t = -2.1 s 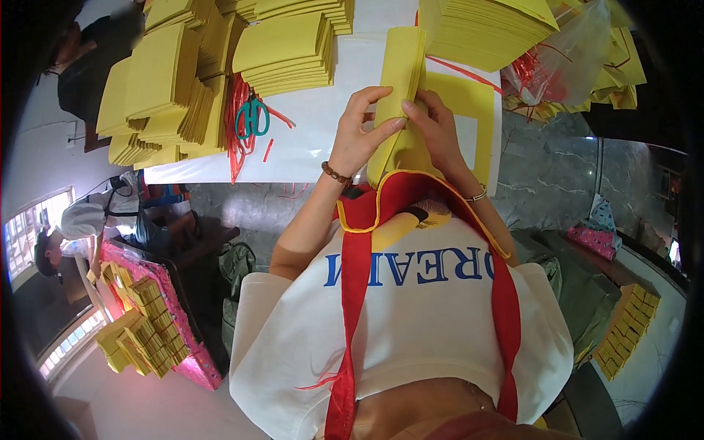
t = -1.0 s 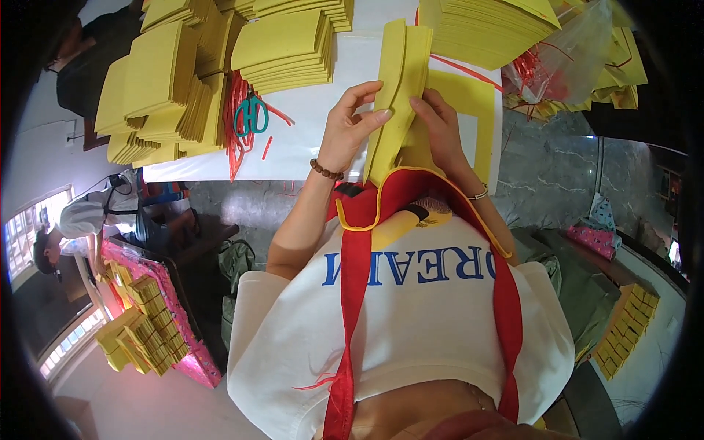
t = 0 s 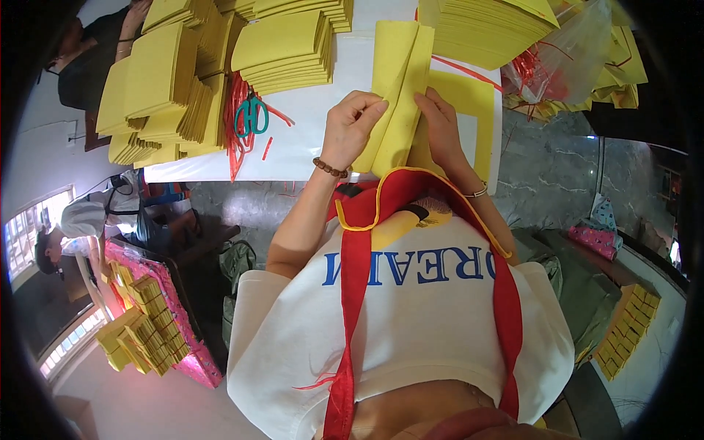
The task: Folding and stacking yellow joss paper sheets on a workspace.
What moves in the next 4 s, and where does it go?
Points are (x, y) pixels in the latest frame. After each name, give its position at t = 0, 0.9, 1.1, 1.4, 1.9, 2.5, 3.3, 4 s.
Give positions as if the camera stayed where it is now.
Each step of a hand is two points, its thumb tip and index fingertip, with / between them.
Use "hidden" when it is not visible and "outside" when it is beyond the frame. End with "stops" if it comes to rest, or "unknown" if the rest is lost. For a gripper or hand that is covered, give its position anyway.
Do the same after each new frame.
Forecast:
left hand: (381, 106)/(380, 106) (383, 117)/(392, 95) (396, 119)/(388, 97) (403, 123)/(381, 95) (403, 125)/(381, 96) (387, 116)/(379, 94) (404, 124)/(380, 98) (401, 125)/(379, 99)
right hand: (417, 96)/(410, 103) (408, 99)/(399, 97) stops

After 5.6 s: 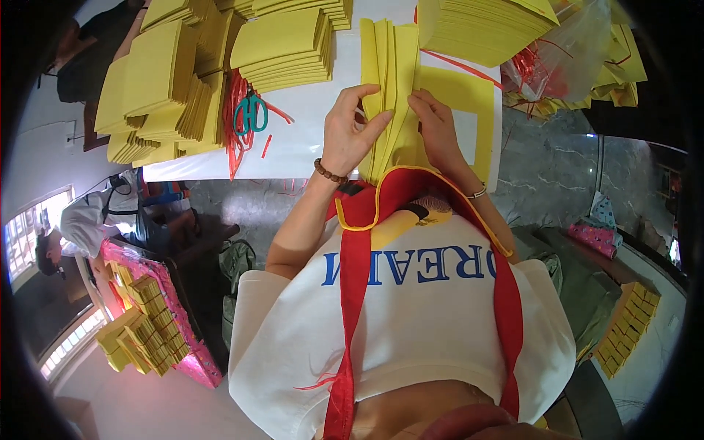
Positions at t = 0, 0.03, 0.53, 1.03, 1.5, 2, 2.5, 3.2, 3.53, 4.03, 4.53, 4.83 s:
left hand: (387, 116)/(373, 90) (387, 116)/(372, 90) (370, 106)/(361, 78) (391, 115)/(375, 89) (384, 113)/(377, 91) (373, 107)/(365, 108) (372, 107)/(365, 104) (369, 106)/(363, 99) (362, 102)/(355, 89) (359, 97)/(356, 86) (346, 95)/(345, 92) (344, 96)/(343, 94)
right hand: (410, 99)/(399, 99) (410, 99)/(399, 99) (407, 99)/(396, 97) (405, 98)/(396, 94) (412, 98)/(401, 95) (413, 106)/(408, 107) (406, 106)/(404, 109) (402, 106)/(397, 105) (406, 109)/(401, 102) (418, 109)/(412, 97) (416, 107)/(425, 83) (416, 107)/(424, 85)

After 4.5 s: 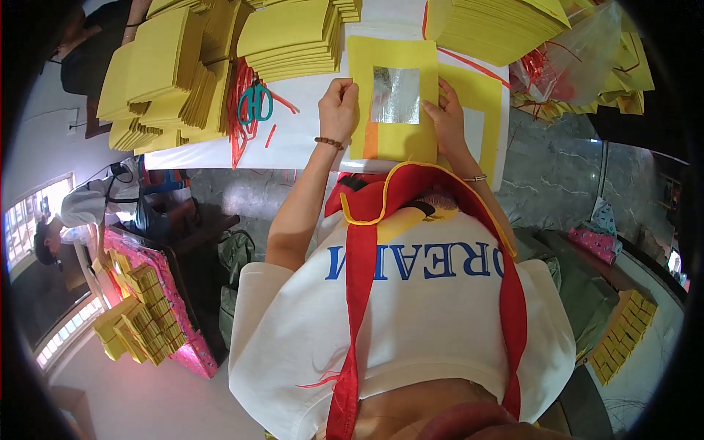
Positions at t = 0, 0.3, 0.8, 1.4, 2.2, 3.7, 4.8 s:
bundle of yellow joss paper with silver foil: (395, 96) (394, 97) (396, 99) (436, 105) (406, 88) (436, 85) (525, 106)
left hand: (354, 87)/(353, 84) (351, 88)/(350, 86) (358, 89)/(356, 86) (419, 136)/(419, 127) (384, 69)/(389, 71) (467, 134)/(465, 101) (431, 35)/(441, 42)
right hand: (424, 102)/(433, 79) (423, 102)/(432, 80) (423, 104)/(431, 80) (431, 103)/(433, 89) (428, 83)/(436, 70) (458, 90)/(448, 102) (567, 125)/(549, 105)

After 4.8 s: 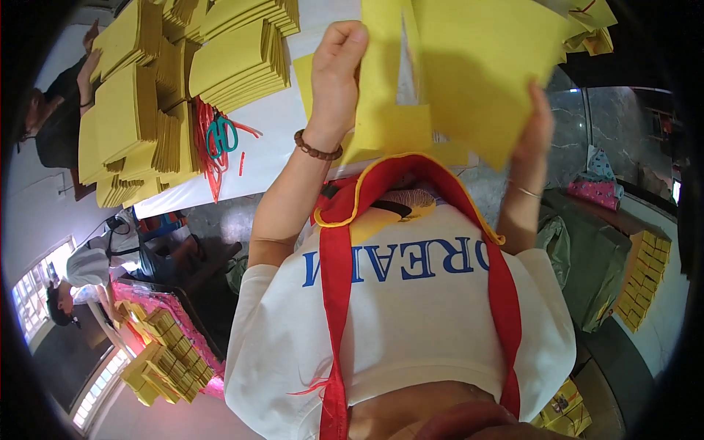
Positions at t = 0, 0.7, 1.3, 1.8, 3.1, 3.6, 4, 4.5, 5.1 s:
bundle of yellow joss paper with silver foil: (484, 71) (509, 90) (398, 85) (341, 80) (325, 75) (333, 98) (327, 109) (325, 98) (339, 66)
single yellow joss sheet with pale square: (394, 77) (429, 111) (422, 112) stops
left hand: (358, 26)/(372, 31) (399, 109)/(390, 95) (338, 100)/(325, 76) (322, 99)/(318, 65) (301, 91)/(299, 58) (272, 143)/(238, 80) (289, 136)/(251, 96) (284, 121)/(272, 95) (324, 125)/(306, 101)
right hand: (533, 81)/(510, 65) (553, 109)/(533, 91) (399, 74)/(385, 70) (357, 74)/(349, 64) (395, 83)/(402, 63) (392, 83)/(390, 71) (382, 87)/(376, 64) (374, 84)/(371, 72) (374, 73)/(365, 60)

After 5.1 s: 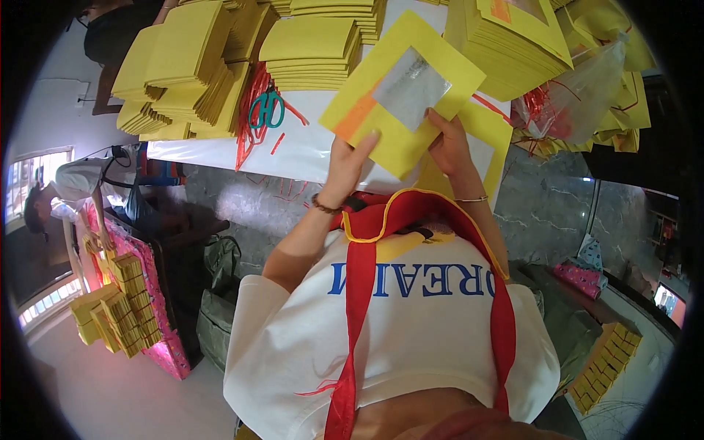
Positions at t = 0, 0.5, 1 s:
bundle of yellow joss paper with silver foil: (407, 91) (386, 140) (384, 135)
left hand: (378, 136)/(367, 110) (349, 162)/(365, 147) (354, 153)/(355, 141)
right hand: (433, 109)/(428, 94) (412, 135)/(405, 119) (412, 157)/(410, 145)

